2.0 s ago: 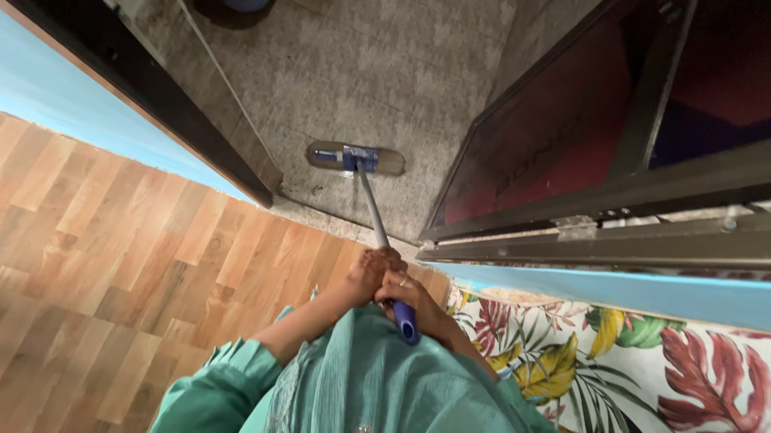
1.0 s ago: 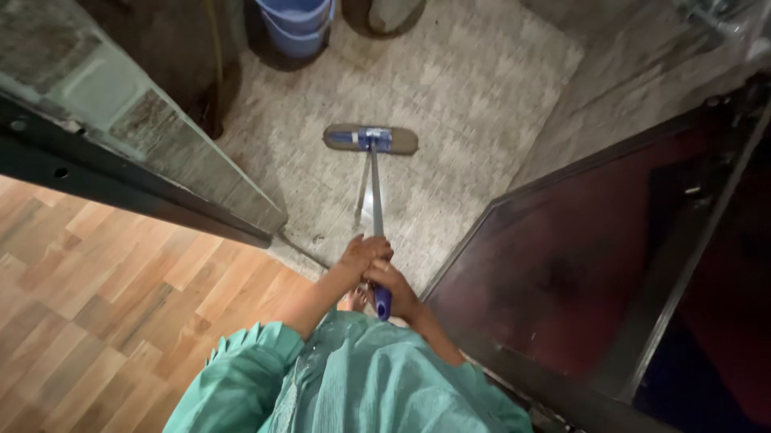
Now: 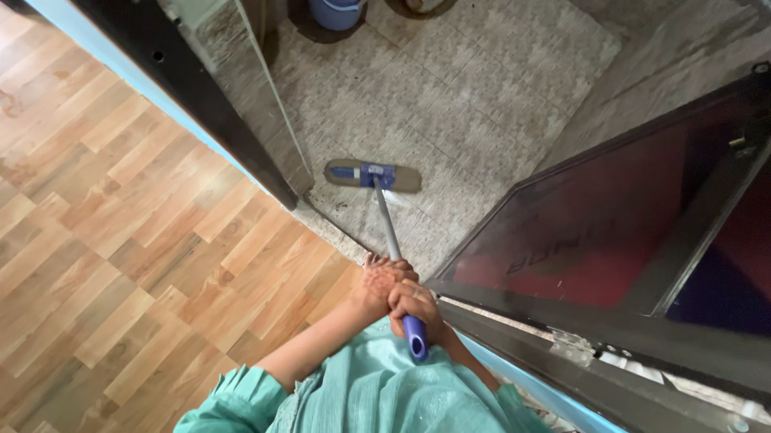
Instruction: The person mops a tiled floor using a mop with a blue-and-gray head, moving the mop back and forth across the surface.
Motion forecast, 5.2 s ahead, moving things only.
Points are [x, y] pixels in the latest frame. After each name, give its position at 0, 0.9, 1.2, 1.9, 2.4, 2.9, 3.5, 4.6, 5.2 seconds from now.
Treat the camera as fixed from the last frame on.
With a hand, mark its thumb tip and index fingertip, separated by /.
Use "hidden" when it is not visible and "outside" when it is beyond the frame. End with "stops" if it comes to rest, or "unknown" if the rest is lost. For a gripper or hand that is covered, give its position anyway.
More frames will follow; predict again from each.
flat mop with blue-and-gray head: [392, 238] [383, 238] [383, 228] [381, 230] [382, 230] [368, 205] [387, 216] [401, 225] [383, 197]
left hand: [405, 294]/[409, 289] [394, 301]/[398, 291] [391, 299]/[396, 287] [389, 284]/[394, 271] [391, 293]/[398, 281] [373, 266]/[378, 258] [396, 284]/[401, 278] [409, 283]/[413, 275] [383, 253]/[387, 245]
right hand: [388, 313]/[397, 314] [369, 321]/[370, 318] [371, 316]/[374, 312] [371, 301]/[370, 298] [379, 303]/[379, 302] [352, 284]/[349, 279] [382, 299]/[380, 296] [391, 297]/[395, 296] [363, 262]/[362, 258]

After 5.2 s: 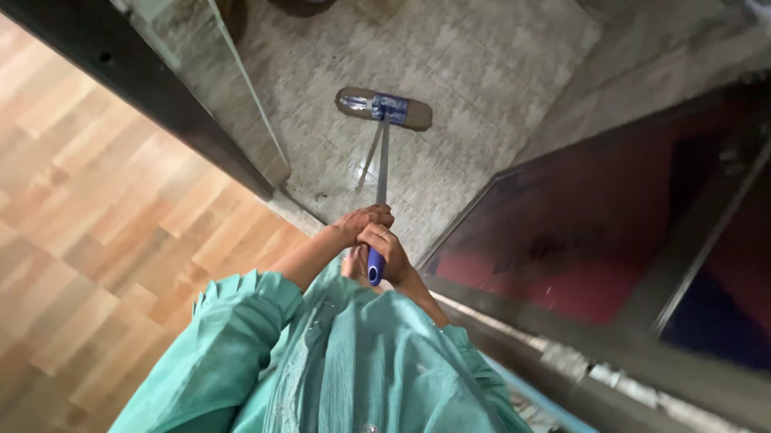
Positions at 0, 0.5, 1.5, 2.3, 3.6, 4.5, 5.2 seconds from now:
flat mop with blue-and-gray head: [382, 180] [392, 237] [396, 232] [399, 230] [401, 204] [406, 240] [394, 232]
left hand: [379, 239]/[384, 230] [380, 298]/[380, 296] [370, 267]/[368, 261] [376, 277]/[385, 272] [366, 263]/[383, 257] [397, 311]/[414, 311] [371, 291]/[373, 288]
right hand: [361, 245]/[361, 242] [360, 307]/[360, 305] [346, 283]/[345, 271] [363, 282]/[369, 279] [349, 279]/[349, 268] [375, 315]/[379, 314] [345, 314]/[344, 308]

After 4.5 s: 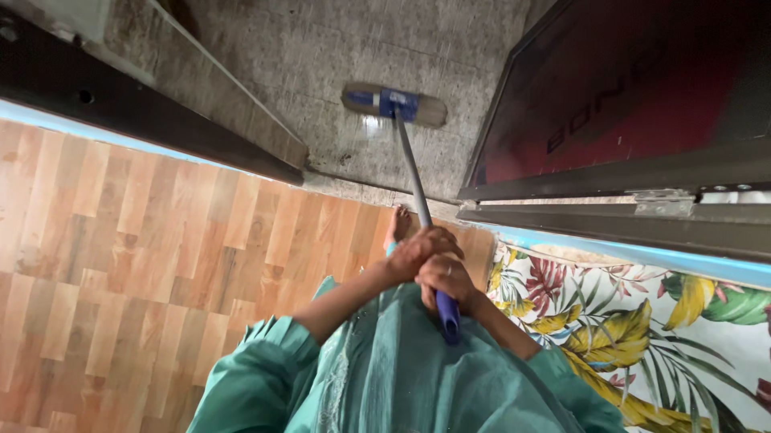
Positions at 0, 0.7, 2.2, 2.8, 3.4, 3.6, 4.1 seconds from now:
flat mop with blue-and-gray head: [418, 195] [402, 194] [425, 205] [403, 155] [407, 202] [406, 175] [409, 179]
left hand: [443, 263]/[459, 256] [408, 258]/[409, 254] [434, 274]/[437, 267] [384, 217]/[398, 206] [411, 270]/[414, 260] [403, 238]/[407, 233] [406, 237]/[409, 234]
right hand: [420, 280]/[422, 278] [392, 291]/[388, 287] [421, 304]/[427, 298] [382, 239]/[378, 231] [385, 290]/[390, 286] [386, 258]/[388, 252] [386, 263]/[384, 255]

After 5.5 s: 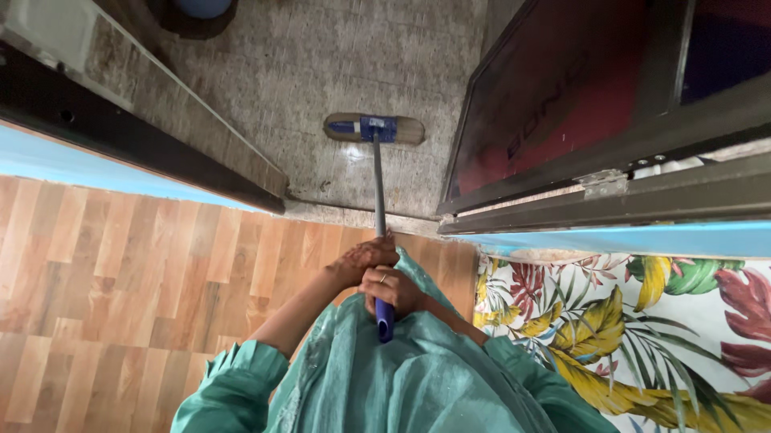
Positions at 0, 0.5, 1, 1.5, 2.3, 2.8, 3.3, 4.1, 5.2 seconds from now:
flat mop with blue-and-gray head: [379, 207] [391, 156] [401, 97] [410, 64] [411, 41] [396, 105] [389, 142] [381, 174] [384, 192]
left hand: [388, 270]/[388, 265] [381, 224]/[399, 211] [394, 168]/[402, 160] [409, 136]/[414, 127] [407, 108]/[411, 107] [387, 171]/[398, 163] [377, 210]/[390, 199] [394, 238]/[396, 237] [385, 256]/[394, 243]
right hand: [366, 296]/[362, 288] [379, 223]/[377, 215] [391, 160]/[388, 153] [400, 125]/[395, 116] [396, 99]/[392, 92] [385, 171]/[380, 163] [372, 215]/[363, 206] [375, 237]/[374, 236] [367, 293]/[355, 286]

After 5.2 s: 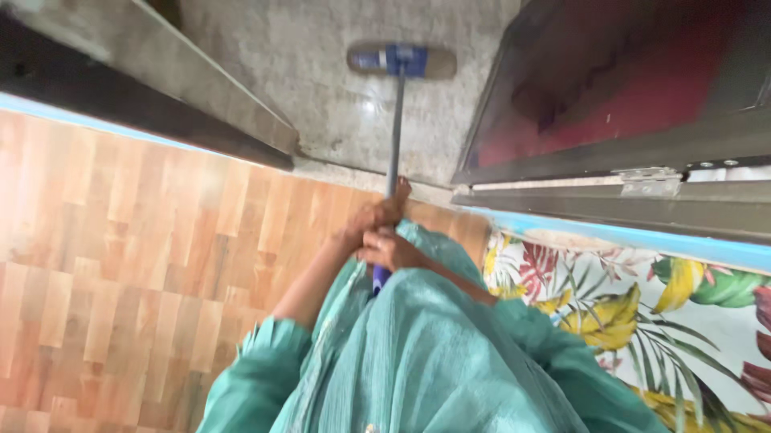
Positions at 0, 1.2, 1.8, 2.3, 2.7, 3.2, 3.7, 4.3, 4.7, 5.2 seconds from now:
flat mop with blue-and-gray head: [394, 154] [389, 118] [374, 169] [385, 169] [389, 96] [384, 123] [394, 162] [370, 88] [371, 151] [370, 124]
left hand: [393, 223]/[403, 210] [389, 197]/[396, 189] [371, 228]/[379, 222] [406, 244]/[410, 237] [393, 166]/[401, 154] [400, 192]/[409, 182] [432, 245]/[436, 242] [386, 162]/[395, 144] [393, 203]/[399, 195] [391, 191]/[399, 179]
right hand: [371, 264]/[358, 256] [367, 225]/[357, 216] [345, 280]/[334, 267] [375, 270]/[377, 268] [384, 183]/[376, 169] [389, 219]/[388, 217] [420, 268]/[419, 268] [381, 171]/[374, 162] [374, 233]/[368, 231] [375, 201]/[370, 202]

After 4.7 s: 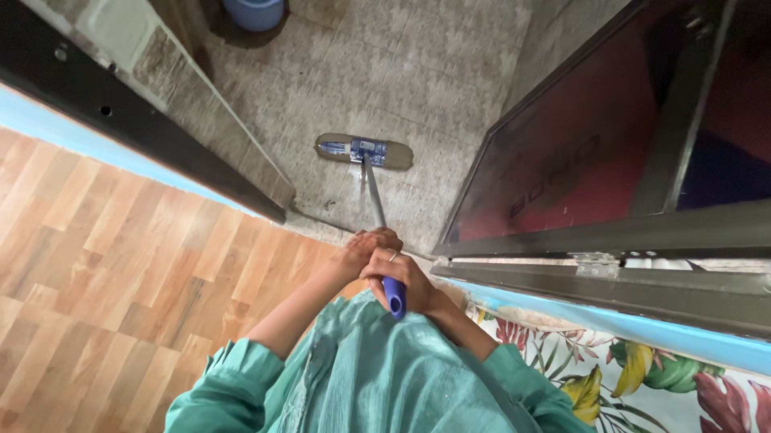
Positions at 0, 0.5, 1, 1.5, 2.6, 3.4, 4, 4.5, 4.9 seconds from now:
flat mop with blue-and-gray head: [378, 210] [380, 188] [373, 183] [374, 212] [374, 213] [373, 168] [402, 222] [403, 160] [397, 226]
left hand: [388, 260]/[394, 254] [387, 249]/[395, 239] [374, 240]/[381, 234] [393, 272]/[393, 266] [400, 287]/[397, 275] [381, 234]/[384, 229] [412, 297]/[408, 289] [395, 227]/[398, 219] [397, 294]/[401, 286]
right hand: [372, 282]/[368, 279] [376, 254]/[372, 254] [360, 255]/[355, 254] [366, 309]/[375, 303] [363, 315]/[369, 304] [364, 243]/[362, 242] [371, 320]/[384, 315] [373, 231]/[374, 226] [361, 316]/[368, 310]

